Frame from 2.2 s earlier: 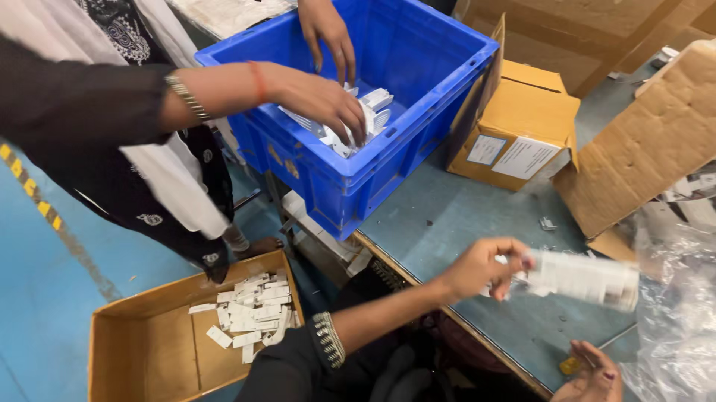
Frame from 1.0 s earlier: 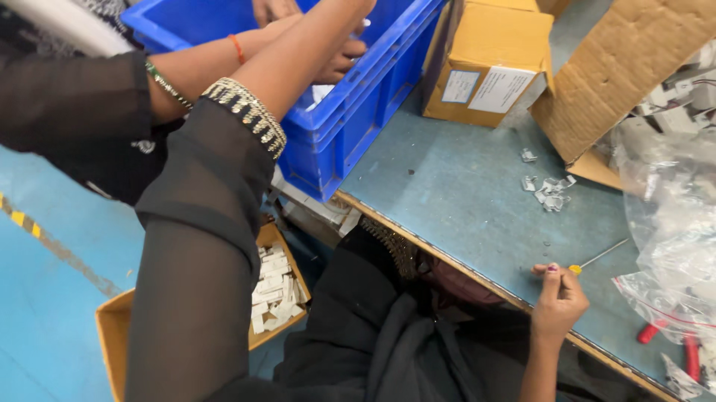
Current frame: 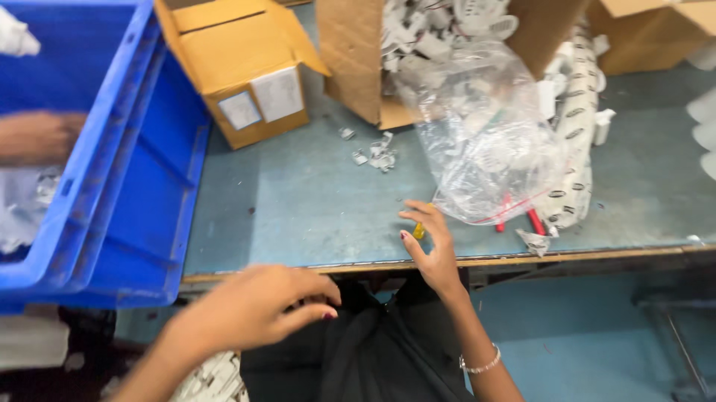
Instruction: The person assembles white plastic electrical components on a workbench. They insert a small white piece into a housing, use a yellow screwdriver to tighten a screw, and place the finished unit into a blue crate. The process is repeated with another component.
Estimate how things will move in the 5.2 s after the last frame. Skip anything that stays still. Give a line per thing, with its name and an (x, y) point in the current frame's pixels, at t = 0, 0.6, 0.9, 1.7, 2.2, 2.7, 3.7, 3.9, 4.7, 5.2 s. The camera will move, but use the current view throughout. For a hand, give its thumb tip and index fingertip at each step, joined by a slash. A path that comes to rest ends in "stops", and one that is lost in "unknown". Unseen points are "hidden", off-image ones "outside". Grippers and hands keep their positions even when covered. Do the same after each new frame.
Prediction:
white plastic fixture with round slotted base: (530, 335) hidden hidden (459, 57) (295, 205) (251, 196) (280, 189) (286, 187) (304, 172) (282, 172)
left hand: (324, 314)/(330, 303) (315, 231)/(315, 229) (312, 229)/(312, 227) (310, 225)/(310, 222) (273, 194)/(279, 169) (302, 197)/(316, 182) (305, 210)/(302, 199) (310, 211)/(280, 191) (296, 199)/(312, 183) (305, 198)/(288, 170)
right hand: (408, 235)/(409, 221) (571, 123)/(571, 129) (528, 106)/(533, 69) (462, 157)/(462, 126) (334, 227)/(335, 207) (330, 218)/(336, 189) (337, 208)/(335, 203) stops

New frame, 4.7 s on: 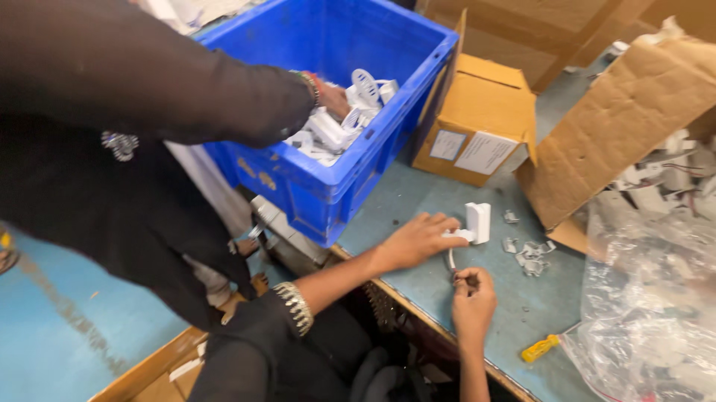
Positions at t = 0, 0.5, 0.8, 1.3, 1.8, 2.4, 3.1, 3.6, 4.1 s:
white plastic fixture with round slotted base: (468, 230) (445, 216) (453, 224) (453, 223) (456, 222) (456, 231) stops
left hand: (441, 245)/(467, 243) (447, 250)/(450, 217) (435, 238)/(435, 225) (447, 269)/(459, 259) (453, 263)/(460, 254) (457, 263)/(459, 260) stops
right hand: (461, 279)/(461, 277) (457, 276)/(458, 274) (456, 277)/(456, 275) (455, 279)/(456, 275) (459, 278)/(461, 274) (468, 276)/(474, 269) (468, 275)/(466, 269) (466, 276)/(467, 269) (459, 276)/(455, 278)

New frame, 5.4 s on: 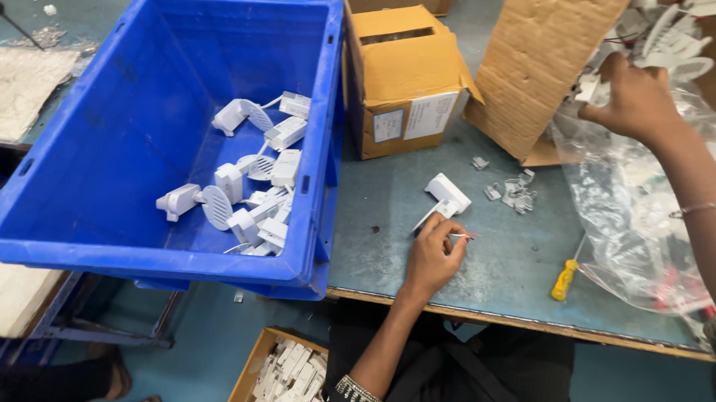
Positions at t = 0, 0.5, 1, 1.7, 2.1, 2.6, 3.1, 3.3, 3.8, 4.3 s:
white plastic fixture with round slotted base: (444, 204) (450, 208) (457, 213) (467, 227) (463, 230) (467, 238) stops
white rectangular driver module: (588, 89) (529, 264) (523, 279) (525, 286) (517, 283) (519, 289) stops
yellow screwdriver: (565, 278) (565, 278) (565, 278) (681, 311) (544, 295) (703, 309) (686, 306) (688, 311) (677, 303) (665, 298)
left hand: (465, 240)/(462, 236) (473, 244)/(472, 236) (475, 252)/(476, 243) (486, 269)/(484, 261) (482, 272)/(480, 265) (487, 284)/(484, 278) stops
right hand: (577, 112)/(608, 73) (525, 280)/(549, 255) (532, 298)/(539, 283) (691, 312)/(705, 309) (513, 296)/(529, 259) (684, 309)/(649, 308) outside/(685, 327) outside/(681, 333) outside/(691, 321) (699, 278)/(670, 316)

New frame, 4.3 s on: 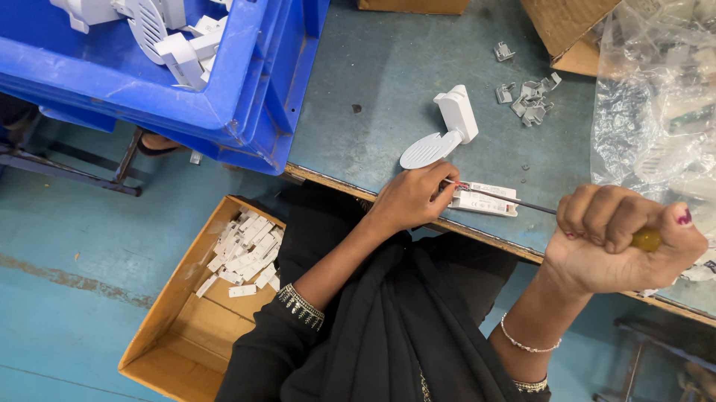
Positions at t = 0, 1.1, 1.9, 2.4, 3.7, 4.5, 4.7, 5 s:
yellow screwdriver: (629, 233) (621, 219) (624, 223) (594, 204) (589, 196) (583, 202) (582, 201) (590, 205)
right hand: (686, 218)/(627, 250) (670, 192)/(623, 233) (660, 191)/(621, 232) (630, 168)/(602, 213) (614, 157)/(600, 185) (604, 158)/(591, 187) (607, 159)/(589, 194) (614, 163)/(592, 199)

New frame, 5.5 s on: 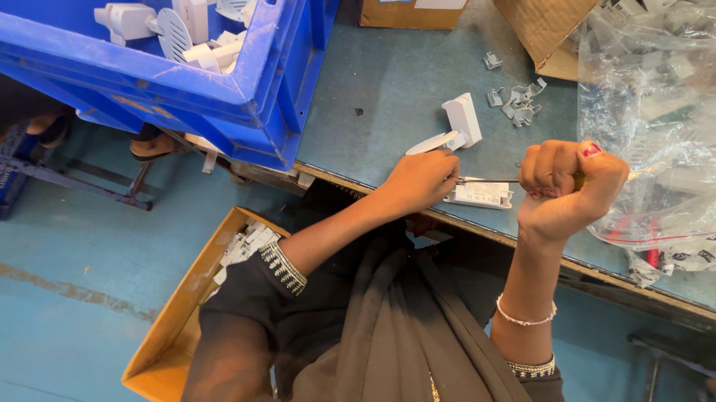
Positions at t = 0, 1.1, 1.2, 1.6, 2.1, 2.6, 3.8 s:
yellow screwdriver: (571, 181) (594, 216) (552, 218) (541, 178) (560, 167) stops
small grey terminal cover: hidden hidden hidden hidden (526, 122) (462, 180) (451, 186)
left hand: (452, 178)/(448, 178) (456, 185)/(456, 176) (450, 184)/(451, 176) (439, 184)/(442, 177) (437, 187)/(444, 176) (438, 185)/(444, 175) (448, 192)/(452, 172)
right hand: (593, 153)/(580, 179) (585, 208)/(567, 214) (534, 196)/(536, 205) (514, 162)/(530, 165) (512, 125)/(524, 113) (458, 191)/(463, 172) (452, 198)/(458, 183)

